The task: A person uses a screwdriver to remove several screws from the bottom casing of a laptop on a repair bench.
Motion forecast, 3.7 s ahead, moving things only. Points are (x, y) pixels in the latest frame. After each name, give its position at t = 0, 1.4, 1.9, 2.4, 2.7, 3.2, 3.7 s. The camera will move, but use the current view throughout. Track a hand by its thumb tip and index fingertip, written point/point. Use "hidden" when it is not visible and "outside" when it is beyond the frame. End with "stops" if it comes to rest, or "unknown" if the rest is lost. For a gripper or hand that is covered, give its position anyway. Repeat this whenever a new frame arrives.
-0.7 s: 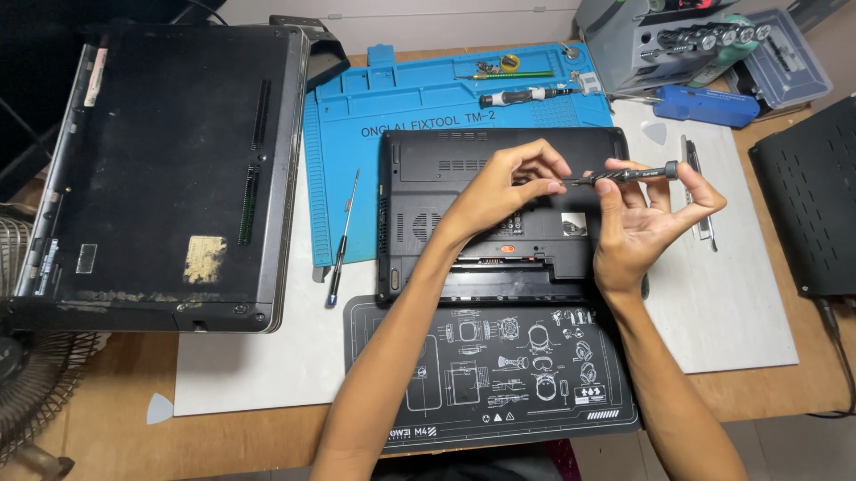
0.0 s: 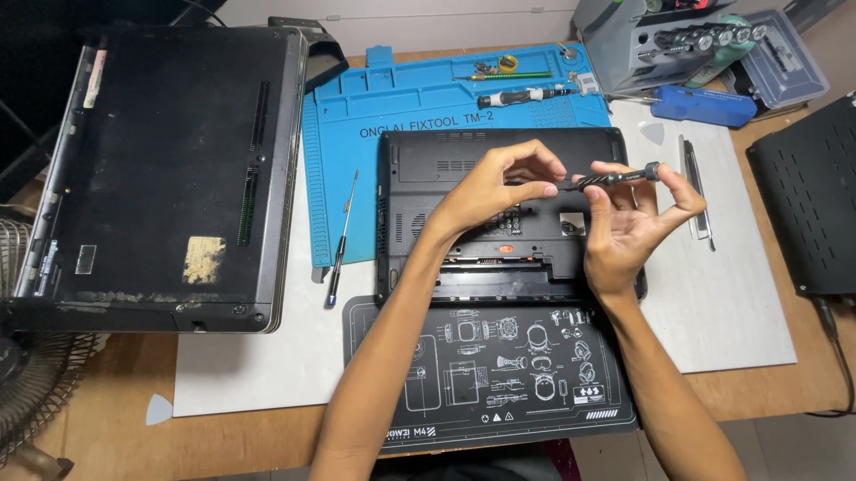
black precision screwdriver with gray cap: (610, 179) (554, 197) (557, 192) (552, 193) (553, 196) (552, 193) (549, 189)
left hand: (559, 191)/(562, 176) (469, 126)/(475, 120) (472, 128)/(475, 122) (474, 131)/(477, 126) stops
right hand: (594, 187)/(656, 175) (538, 208)/(571, 187) (545, 204)/(577, 181) (541, 205)/(568, 182) (539, 211)/(568, 187) (539, 205)/(566, 182) (542, 204)/(563, 177)

